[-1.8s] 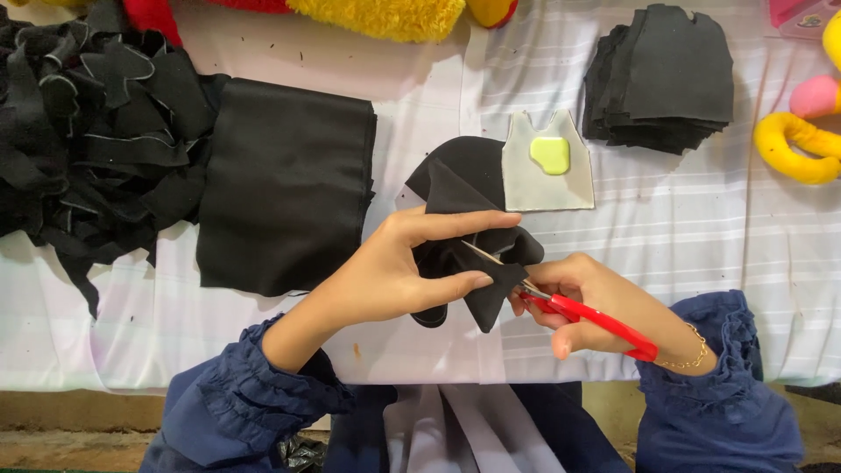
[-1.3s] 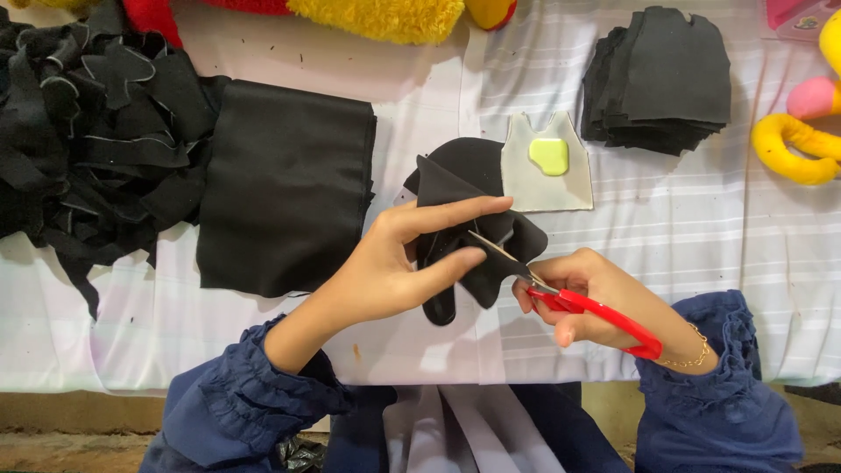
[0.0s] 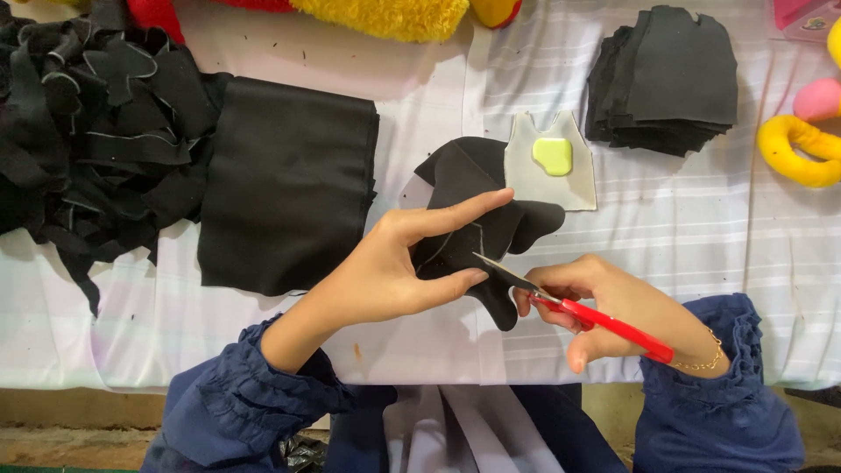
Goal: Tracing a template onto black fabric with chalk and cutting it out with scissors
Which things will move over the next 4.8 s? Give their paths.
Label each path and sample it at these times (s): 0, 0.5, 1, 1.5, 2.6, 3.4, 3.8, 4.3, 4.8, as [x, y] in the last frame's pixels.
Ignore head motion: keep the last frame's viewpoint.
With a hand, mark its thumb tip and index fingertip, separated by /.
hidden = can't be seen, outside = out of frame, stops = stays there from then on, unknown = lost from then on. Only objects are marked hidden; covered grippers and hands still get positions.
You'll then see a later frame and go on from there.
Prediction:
red-handled scissors: [556, 301] [550, 306] [551, 294] [544, 287] [538, 279] [558, 296] [560, 300] [565, 292] [565, 281]
chalk-marked black fabric piece: [481, 236] [483, 242] [477, 230] [475, 223] [478, 221] [474, 249] [476, 249] [476, 251] [468, 249]
left hand: [480, 274]/[503, 193] [483, 287]/[515, 206] [488, 267]/[502, 179] [495, 261]/[484, 171] [481, 244]/[469, 163] [487, 288]/[474, 138] [484, 296]/[476, 144] [484, 280]/[485, 149] [482, 242]/[490, 175]
right hand: [582, 360]/[529, 324] [563, 365]/[534, 329] [562, 341]/[536, 320] [545, 323]/[546, 318] [523, 307]/[540, 310] [572, 338]/[536, 325] [571, 346]/[543, 325] [565, 332]/[553, 318] [593, 330]/[545, 305]

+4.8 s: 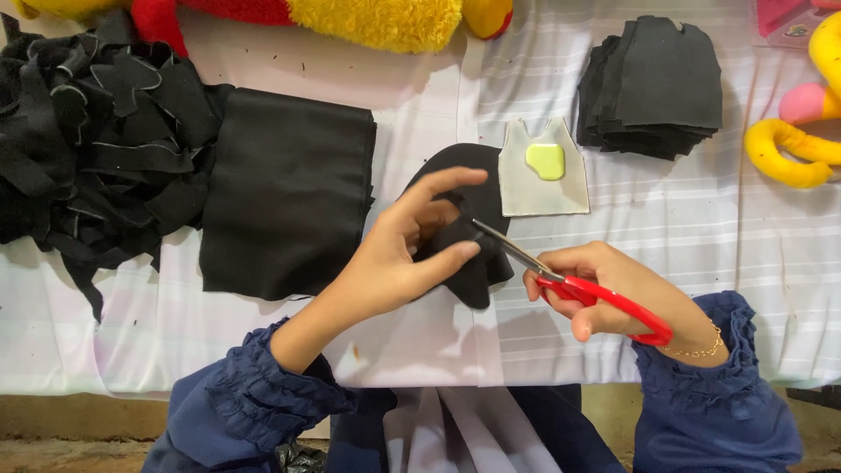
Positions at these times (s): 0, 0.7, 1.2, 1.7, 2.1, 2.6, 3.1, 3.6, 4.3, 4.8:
red-handled scissors: [559, 281] [533, 261] [563, 235] [514, 269] [585, 238] [591, 233] [571, 238] [559, 236] [512, 271] [517, 270]
chalk-marked black fabric piece: [463, 250] [475, 271] [454, 226] [435, 216] [460, 276] [480, 255] [483, 240] [463, 216] [444, 191] [446, 196]
left hand: [476, 243]/[482, 178] [497, 293]/[498, 184] [422, 200]/[454, 180] [436, 194]/[441, 177] [482, 262]/[509, 250] [494, 302]/[507, 215] [465, 242]/[484, 258] [460, 224]/[475, 210] [448, 210]/[451, 171] [461, 223]/[452, 164]
right hand: [584, 327]/[540, 305] [503, 272]/[527, 288] [527, 235]/[523, 243] [526, 290]/[474, 291] [522, 263]/[542, 222] [535, 246]/[553, 222] [517, 258]/[536, 232] [523, 245]/[519, 221] [517, 290]/[479, 296] [505, 285]/[493, 290]

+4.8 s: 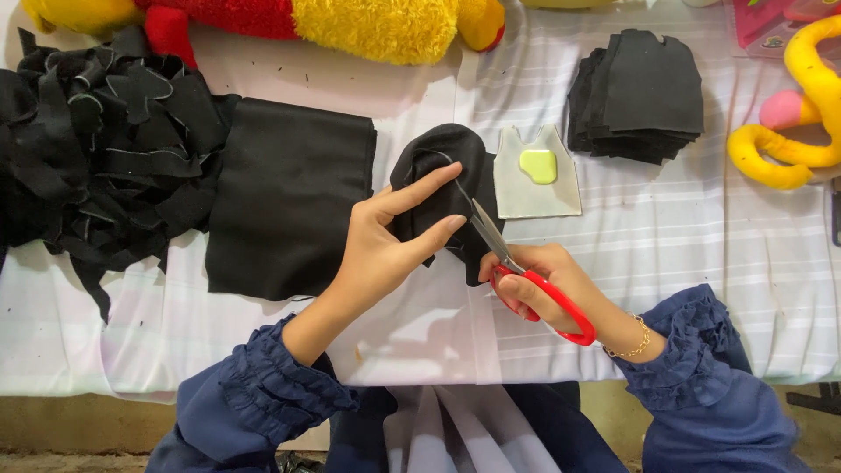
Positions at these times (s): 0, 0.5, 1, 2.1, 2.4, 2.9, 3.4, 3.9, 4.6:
chalk-marked black fabric piece: [444, 194] [448, 200] [443, 200] [456, 214] [455, 214] [450, 210] [451, 211] [446, 207] [453, 226]
left hand: [459, 220]/[450, 165] [455, 222]/[456, 166] [456, 221]/[453, 156] [481, 246]/[467, 166] [481, 248]/[464, 166] [466, 230]/[458, 174] [469, 234]/[458, 173] [458, 225]/[455, 173] [475, 256]/[474, 169]
right hand: [502, 281]/[490, 288] [499, 282]/[493, 296] [500, 278]/[493, 294] [509, 289]/[486, 297] [504, 279]/[495, 302] [503, 277]/[491, 302] [499, 276]/[505, 310] [520, 298]/[483, 298] [506, 295]/[488, 298]

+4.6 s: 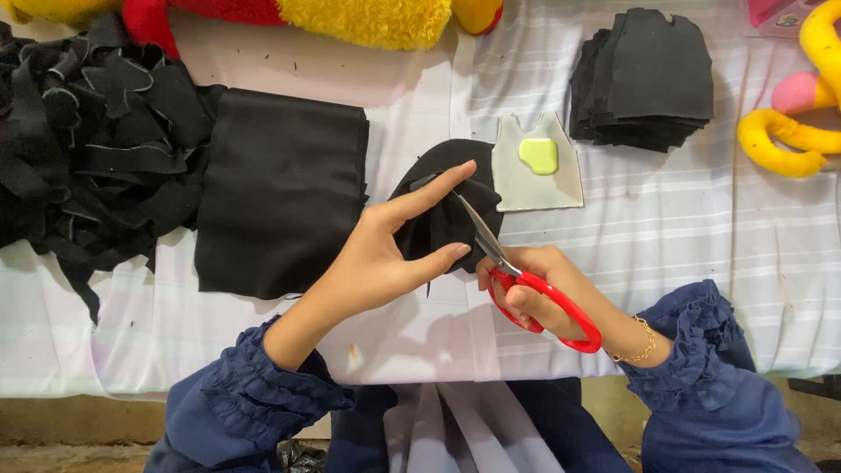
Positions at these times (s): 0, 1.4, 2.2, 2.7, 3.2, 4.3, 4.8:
red-handled scissors: [507, 268] [511, 258] [528, 257] [560, 241] [566, 233] [503, 278] [505, 267]
chalk-marked black fabric piece: [447, 223] [438, 212] [418, 210] [456, 268] [466, 260] [443, 212] [459, 222]
left hand: [469, 254]/[468, 163] [458, 221]/[432, 139] [409, 170]/[424, 159] [475, 227]/[503, 220] [476, 258]/[472, 250] [446, 212]/[448, 159] [477, 240]/[467, 174]
right hand: [503, 294]/[485, 296] [507, 266]/[504, 298] [505, 285]/[487, 259] [504, 253]/[518, 226] [519, 239]/[528, 221] [510, 307]/[471, 272] [520, 289]/[488, 256]

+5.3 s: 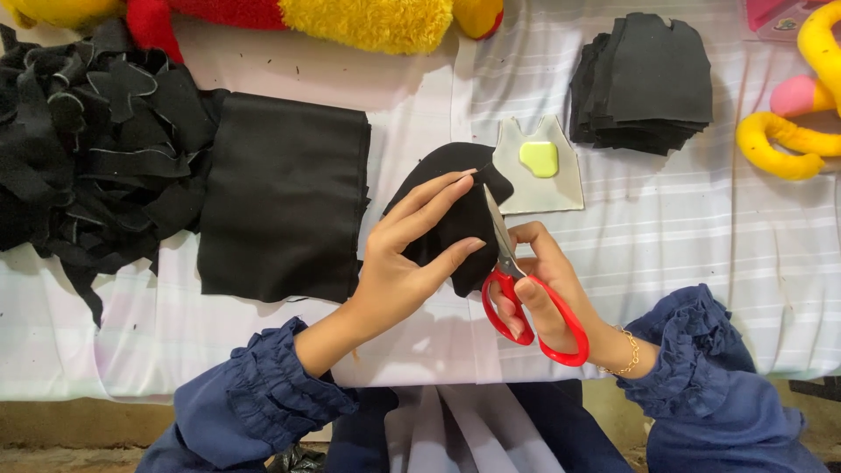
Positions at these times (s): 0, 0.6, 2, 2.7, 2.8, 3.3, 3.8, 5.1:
red-handled scissors: [510, 268] [515, 265] [538, 246] [536, 243] [535, 243] [503, 270] [505, 269] [511, 270]
chalk-marked black fabric piece: [460, 223] [456, 223] [481, 248] [467, 240] [463, 244] [415, 198] [428, 203] [424, 206]
left hand: [481, 241]/[469, 175] [478, 238]/[463, 172] [460, 247]/[480, 266] [474, 258]/[496, 262] [471, 252]/[496, 247] [435, 195]/[431, 155] [452, 216]/[451, 172] [449, 221]/[450, 167]
right hand: [518, 286]/[493, 255] [519, 285]/[504, 255] [516, 252]/[505, 260] [512, 249]/[499, 257] [511, 251]/[498, 255] [504, 306]/[455, 264] [500, 308]/[464, 259] [506, 299]/[482, 240]

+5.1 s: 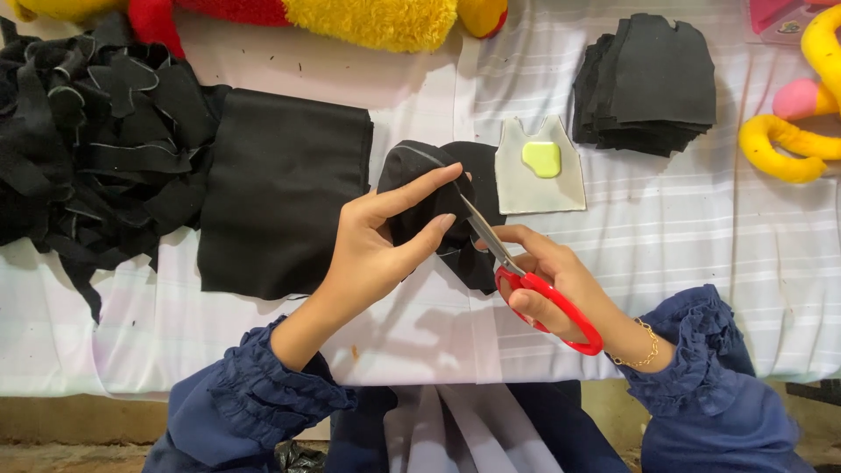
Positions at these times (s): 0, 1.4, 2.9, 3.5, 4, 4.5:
chalk-marked black fabric piece: [427, 204] [436, 214] [432, 208] [447, 224] stops
left hand: [452, 219]/[455, 165] [467, 235]/[469, 162] [436, 197]/[439, 150] [477, 239]/[471, 159] stops
right hand: [508, 298]/[484, 239] [512, 318]/[480, 240] [515, 314]/[474, 239] [512, 315]/[479, 239] [510, 292]/[485, 237] [506, 284]/[491, 241]

